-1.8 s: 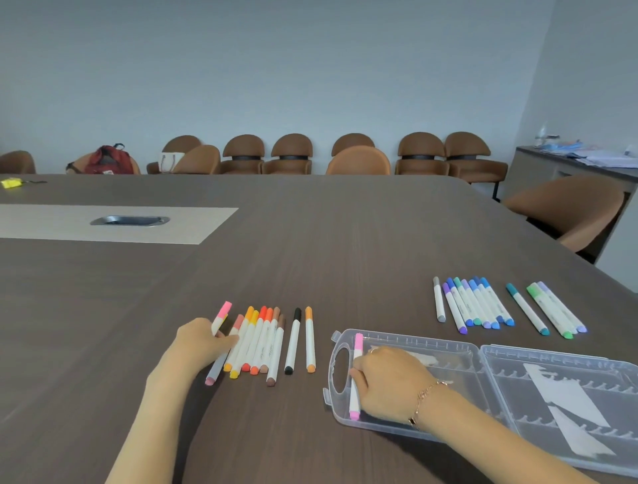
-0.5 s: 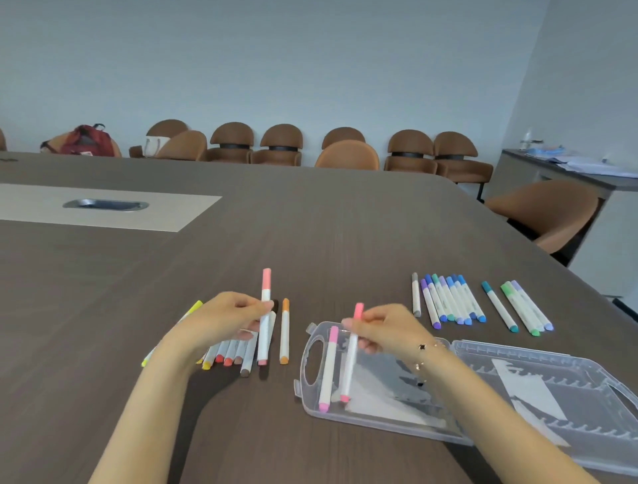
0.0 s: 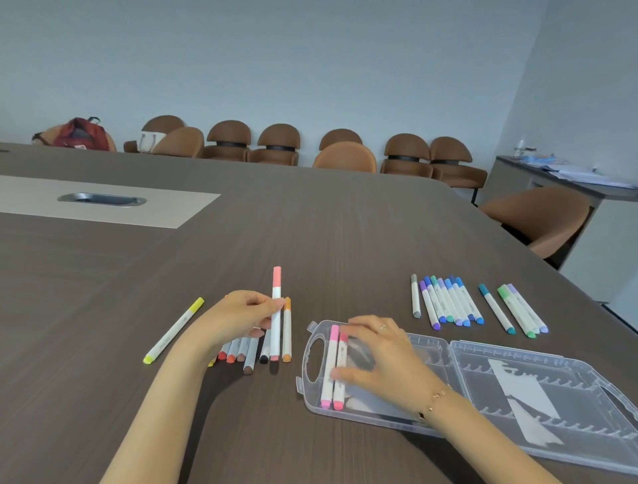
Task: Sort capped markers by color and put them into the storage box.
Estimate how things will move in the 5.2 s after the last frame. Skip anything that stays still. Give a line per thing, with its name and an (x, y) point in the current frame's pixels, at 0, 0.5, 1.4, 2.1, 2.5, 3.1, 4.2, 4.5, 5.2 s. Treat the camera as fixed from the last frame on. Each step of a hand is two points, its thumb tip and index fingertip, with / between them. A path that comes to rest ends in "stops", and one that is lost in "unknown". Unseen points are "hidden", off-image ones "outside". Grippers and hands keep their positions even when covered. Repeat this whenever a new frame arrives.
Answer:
dusty coral capped marker: (276, 313) (335, 346) (359, 369) (351, 359) (351, 374) (349, 368) stops
red capped marker: (223, 352) (223, 352) (223, 352) (223, 352) (223, 352) (240, 311) (281, 300) (378, 343) (370, 360)
left hand: (286, 296)/(285, 310) (348, 325)/(346, 338) (232, 293)/(240, 299) (228, 302)/(232, 306) (219, 299)/(226, 304) (233, 315)/(231, 315) (271, 303)/(259, 330) (370, 343)/(364, 365) (266, 312)/(261, 318)
right hand: (328, 368)/(333, 326) (347, 323)/(341, 319) (342, 361)/(340, 326) (336, 340)/(341, 315) (345, 358)/(339, 326) (340, 364)/(333, 324) (360, 324)/(353, 316) (359, 324)/(360, 302) (342, 344)/(347, 316)

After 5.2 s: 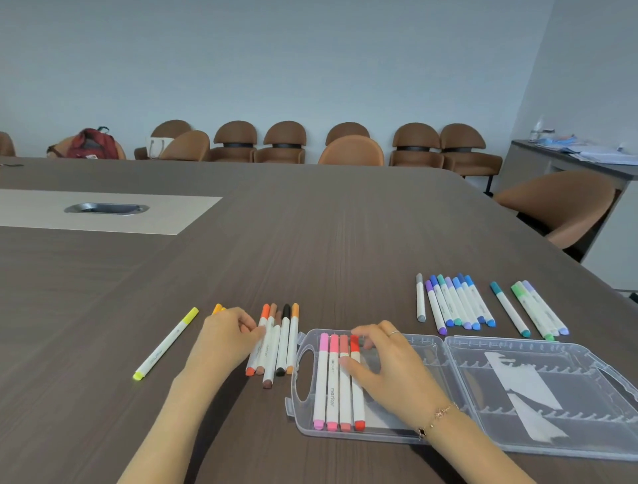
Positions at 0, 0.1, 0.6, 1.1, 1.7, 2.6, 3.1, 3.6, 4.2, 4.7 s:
red-orange capped marker: (257, 340) (260, 337) (256, 347) (353, 360) (370, 383) stops
neon yellow capped marker: (165, 343) (165, 343) (165, 343) (165, 343) (165, 343) (165, 343) (172, 335) (215, 323) (233, 308) (330, 357)
golden yellow capped marker: (214, 337) (214, 337) (214, 337) (214, 337) (214, 337) (214, 337) (214, 337) (214, 337) (243, 314) (343, 364)
yellow-orange capped marker: (217, 309) (217, 309) (217, 309) (217, 309) (217, 309) (217, 309) (217, 309) (217, 309) (291, 337) (353, 359)
left hand: (260, 322)/(255, 328) (262, 325)/(257, 334) (260, 341)/(253, 354) (361, 349)/(360, 365) (274, 325)/(267, 332) (273, 332)/(262, 341) (174, 335)/(154, 338) (211, 322)/(202, 330) (229, 329)/(218, 324) (362, 340)/(368, 358)
right hand: (337, 356)/(344, 325) (338, 368)/(344, 329) (344, 368)/(345, 322) (355, 326)/(354, 320) (348, 349)/(358, 317) (342, 367)/(354, 325) (362, 346)/(363, 322) (364, 343)/(361, 326) (365, 338)/(361, 325) (362, 301)/(346, 308)

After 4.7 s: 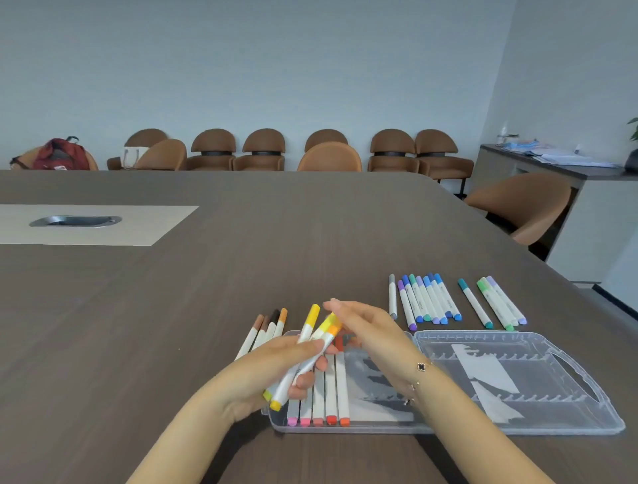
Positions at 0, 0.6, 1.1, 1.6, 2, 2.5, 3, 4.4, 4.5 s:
neon yellow capped marker: (301, 357) (309, 361) (357, 376) stops
golden yellow capped marker: (296, 357) (293, 365) (249, 348) (249, 342) (270, 344) (309, 360) (367, 367) (369, 383) (369, 383)
yellow-orange capped marker: (311, 354) (311, 370) (266, 347) (263, 345) (274, 348) (300, 361) (262, 341) (377, 353) (384, 362)
left hand: (332, 339)/(338, 356) (329, 351)/(342, 362) (282, 328)/(289, 345) (280, 321)/(290, 338) (288, 320)/(297, 333) (322, 341)/(335, 336) (270, 319)/(273, 319) (324, 324)/(321, 327) (273, 322)/(269, 322)
right hand: (331, 302)/(317, 309) (327, 317)/(320, 323) (349, 320)/(352, 326) (345, 389)/(335, 331) (340, 368)/(336, 333) (317, 316)/(319, 335) (359, 321)/(364, 343) (362, 350)/(364, 318) (369, 356)/(373, 310)

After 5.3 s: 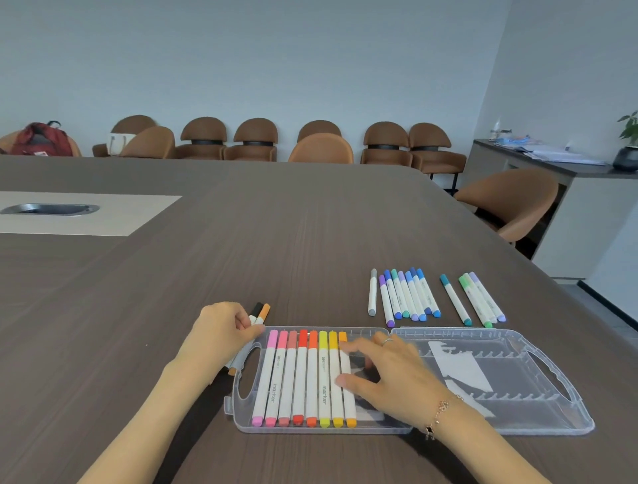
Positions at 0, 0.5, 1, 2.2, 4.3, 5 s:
tan orange capped marker: (259, 319) (256, 336) (350, 332) (355, 379) (360, 381) (360, 381)
light brown capped marker: (188, 361) (188, 361) (188, 361) (188, 361) outside (371, 376)
dark brown capped marker: (209, 363) (209, 363) (209, 363) (209, 363) (209, 363) (232, 337)
left hand: (263, 321)/(250, 327) (281, 314)/(259, 312) (360, 282)/(352, 305) (207, 324)/(203, 327) (235, 317)/(225, 327) (242, 331)/(233, 334)
right hand: (333, 370)/(332, 332) (335, 369)/(333, 330) (355, 310)/(349, 291) (342, 378)/(338, 325) outside/(240, 477) (370, 376)/(348, 360)

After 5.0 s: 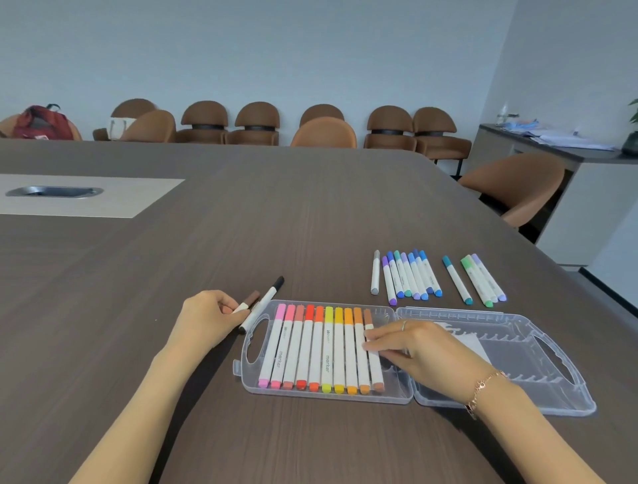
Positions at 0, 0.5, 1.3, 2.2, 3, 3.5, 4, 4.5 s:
dark brown capped marker: (239, 310) (297, 316) (385, 348) (379, 345) stops
black capped marker: (262, 305) (262, 305) (267, 298) (335, 294) (397, 353) (377, 350) stops
left hand: (248, 307)/(239, 311) (305, 289)/(305, 299) (265, 294)/(260, 298) (341, 262)/(341, 284) (373, 317)/(382, 304) (359, 315)/(347, 286) (343, 321)/(332, 294) (345, 262)/(339, 257)
right hand: (372, 350)/(352, 335) (376, 328)/(358, 313) (373, 324)/(369, 302) (384, 295)/(384, 274) (380, 323)/(390, 284) (380, 324)/(380, 295) (366, 329)/(364, 299) (495, 259)/(486, 263)

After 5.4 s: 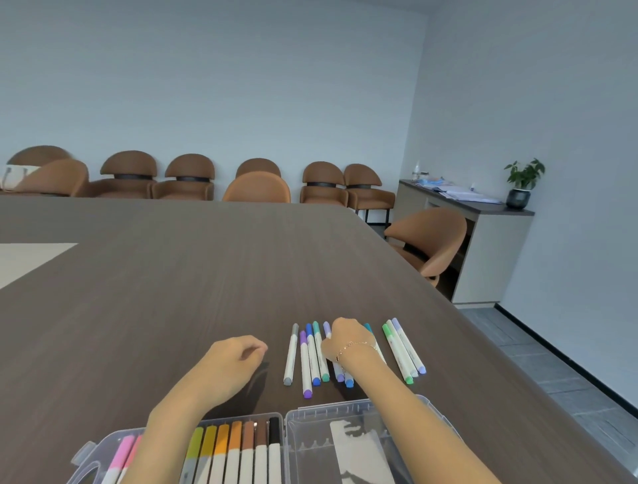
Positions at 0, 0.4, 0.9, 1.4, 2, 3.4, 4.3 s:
lavender capped marker: (334, 351) (338, 349) (316, 446) (263, 408) (236, 407) (259, 410) (316, 444)
pale lilac capped marker: (410, 345) (410, 345) (410, 345) (409, 345) (403, 349) outside outside
left hand: (263, 344)/(270, 339) (273, 350)/(282, 351) (322, 371)/(319, 381) (275, 352)/(276, 362) (253, 345)/(257, 351) (269, 353)/(269, 356) (319, 382)/(317, 385)
right hand: (328, 333)/(333, 335) (328, 328)/(338, 340) (307, 406)/(326, 437) (411, 336)/(415, 347) (386, 333)/(399, 347) (274, 459)/(280, 456) (309, 432)/(328, 455)

